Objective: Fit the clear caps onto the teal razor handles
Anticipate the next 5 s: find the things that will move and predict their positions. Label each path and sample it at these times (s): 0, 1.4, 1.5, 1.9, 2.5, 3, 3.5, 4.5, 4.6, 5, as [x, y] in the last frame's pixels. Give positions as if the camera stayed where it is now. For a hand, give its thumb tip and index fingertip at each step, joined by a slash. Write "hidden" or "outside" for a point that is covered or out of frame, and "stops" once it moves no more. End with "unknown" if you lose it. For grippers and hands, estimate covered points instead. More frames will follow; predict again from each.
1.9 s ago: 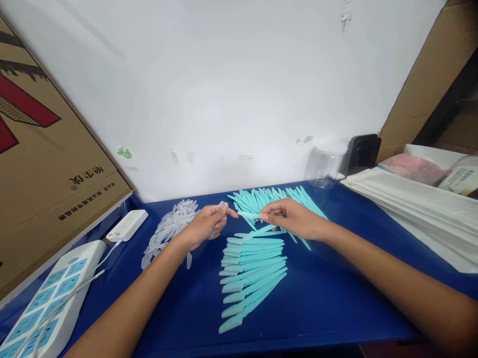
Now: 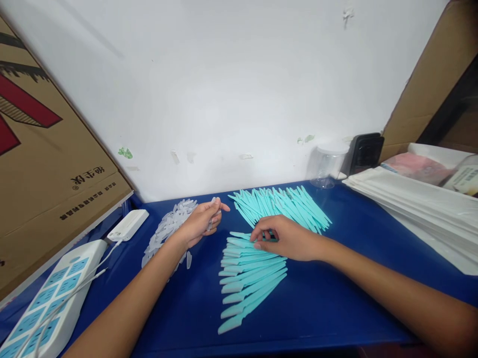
teal razor handle: hidden hidden hidden [272, 208] [256, 198] [253, 201] [252, 202] [251, 209] stops
clear plastic cap: hidden [228, 206] [228, 206] [221, 213] [221, 206] [217, 198] [216, 197] [225, 202] stops
left hand: [223, 199]/[228, 211] [230, 204]/[234, 218] [230, 204]/[235, 220] [229, 205]/[229, 213] [226, 203]/[222, 209] [217, 197]/[217, 200] [216, 196]/[214, 198] [225, 198]/[224, 203] stops
right hand: [257, 246]/[254, 246] [262, 214]/[262, 211] [260, 214]/[261, 213] [269, 206]/[269, 209] [267, 204]/[268, 210] [267, 207]/[267, 210] [266, 207]/[266, 211] [261, 215]/[263, 219] [261, 215]/[262, 220] [261, 212]/[265, 223]

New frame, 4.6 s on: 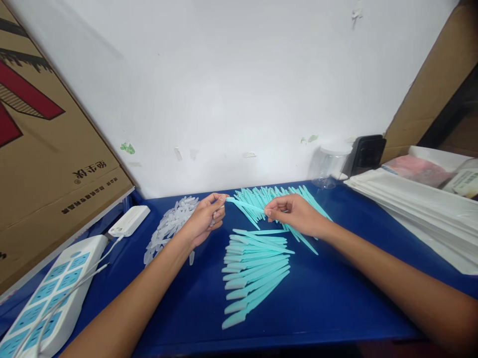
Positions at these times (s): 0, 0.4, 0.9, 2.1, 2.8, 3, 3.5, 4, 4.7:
teal razor handle: [254, 207] [253, 207] [258, 239] stops
teal razor handle: hidden hidden hidden hidden [286, 205] [283, 206] [263, 211] stops
clear plastic cap: [229, 200] [231, 201] [236, 237] [237, 238] [237, 238] [237, 238] [237, 238] hidden hidden
clear plastic cap: hidden hidden hidden [218, 213] [221, 210] [223, 210] [231, 212] [240, 212] [245, 209]
left hand: [229, 196]/[228, 201] [224, 193]/[228, 198] [216, 199]/[218, 199] [226, 199]/[221, 204] [230, 199]/[233, 206] [231, 204]/[232, 205] [235, 204]/[226, 211] [239, 205]/[232, 211] [234, 199]/[232, 200]
right hand: [265, 213]/[265, 217] [265, 210]/[269, 221] [264, 241]/[263, 242] [283, 218]/[293, 219] [278, 198]/[277, 200] [275, 206]/[268, 203] [263, 211]/[261, 212] [260, 215]/[257, 215] [262, 213]/[262, 215]

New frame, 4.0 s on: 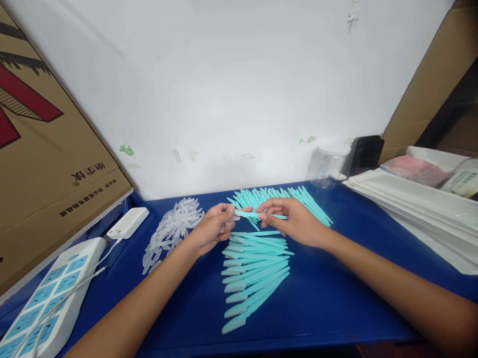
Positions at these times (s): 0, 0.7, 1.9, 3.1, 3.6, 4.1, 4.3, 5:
teal razor handle: [261, 216] [263, 213] [267, 272] stops
teal razor handle: hidden hidden hidden [286, 208] [284, 194] [271, 204] stops
left hand: [238, 206]/[232, 213] [233, 200]/[231, 201] [259, 223]/[254, 230] [241, 207]/[236, 216] [239, 205]/[235, 215] [236, 203]/[235, 210] [234, 201]/[237, 208] [236, 204]/[240, 209]
right hand: [259, 217]/[257, 216] [261, 214]/[261, 216] [254, 224]/[255, 226] [289, 216]/[295, 219] [281, 196]/[282, 197] [272, 201]/[284, 217] stops

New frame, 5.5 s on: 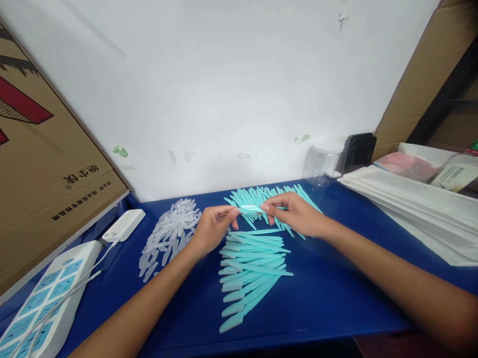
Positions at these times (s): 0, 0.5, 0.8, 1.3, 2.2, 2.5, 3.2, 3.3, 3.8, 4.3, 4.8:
teal razor handle: [261, 209] [258, 213] [260, 232] [263, 233] [253, 222] [254, 220] [255, 220] [255, 218] [257, 215] [254, 224] [253, 225]
clear plastic cap: [242, 209] [237, 214] [239, 238] [239, 239] [234, 221] [235, 219] [236, 217] [236, 215] [239, 212] hidden hidden
left hand: [240, 210]/[237, 227] [222, 194]/[227, 208] [224, 199]/[228, 200] [226, 203]/[232, 199] [237, 207]/[239, 198] [238, 206]/[241, 200] [236, 205]/[238, 201] [235, 204]/[237, 201] [239, 207]/[241, 202] [247, 219]/[256, 211] [251, 222]/[257, 213]
right hand: [263, 206]/[272, 224] [262, 213]/[269, 227] [260, 238]/[254, 242] [266, 242]/[260, 240] [254, 226]/[247, 223] [254, 225]/[247, 223] [254, 225]/[251, 224] [255, 223]/[252, 221] [255, 221]/[251, 219] [253, 230]/[250, 215] [253, 230]/[250, 218]

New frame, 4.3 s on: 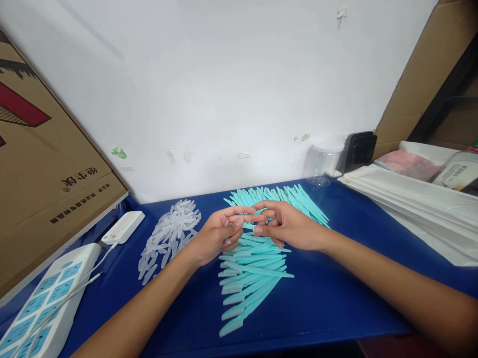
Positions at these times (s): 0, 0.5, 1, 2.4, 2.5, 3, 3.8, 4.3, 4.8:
teal razor handle: [254, 225] [252, 226] [256, 243] [252, 257] stops
bunch of teal razor handles: hidden hidden hidden hidden hidden [284, 205] [274, 193] [267, 195] [263, 196]
left hand: [247, 220]/[256, 212] [251, 223]/[257, 214] [228, 202]/[230, 205] [225, 205]/[226, 212] [226, 204]/[225, 214] [215, 215]/[220, 207] [234, 206]/[237, 206] [224, 197]/[225, 209] [223, 196]/[219, 209]
right hand: [253, 231]/[250, 216] [253, 232]/[249, 218] [258, 243]/[254, 243] [272, 218]/[285, 210] [273, 219]/[287, 215] [281, 207]/[289, 210] [275, 195]/[278, 200] [270, 194]/[279, 204] [267, 197]/[276, 207]

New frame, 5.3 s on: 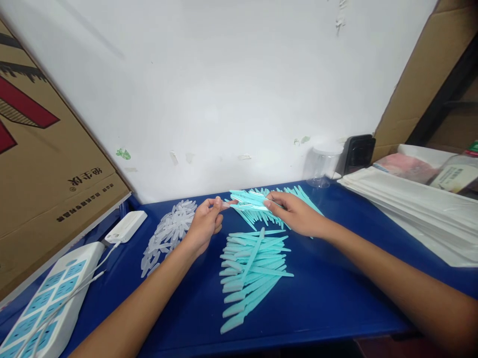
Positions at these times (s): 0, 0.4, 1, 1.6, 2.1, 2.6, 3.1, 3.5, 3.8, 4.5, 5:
clear plastic cap: [227, 205] [230, 207] [240, 212] [237, 208] [238, 207] [237, 207] [237, 207] [237, 207] [238, 209] [241, 210] [240, 215]
left hand: [226, 197]/[225, 207] [231, 200]/[227, 209] [238, 207]/[235, 213] [213, 207]/[215, 206] [225, 210]/[226, 202] [220, 202]/[225, 208] [229, 205]/[231, 201] [228, 199]/[230, 210] [228, 202]/[230, 204] [226, 200]/[223, 205] [230, 203]/[226, 208]

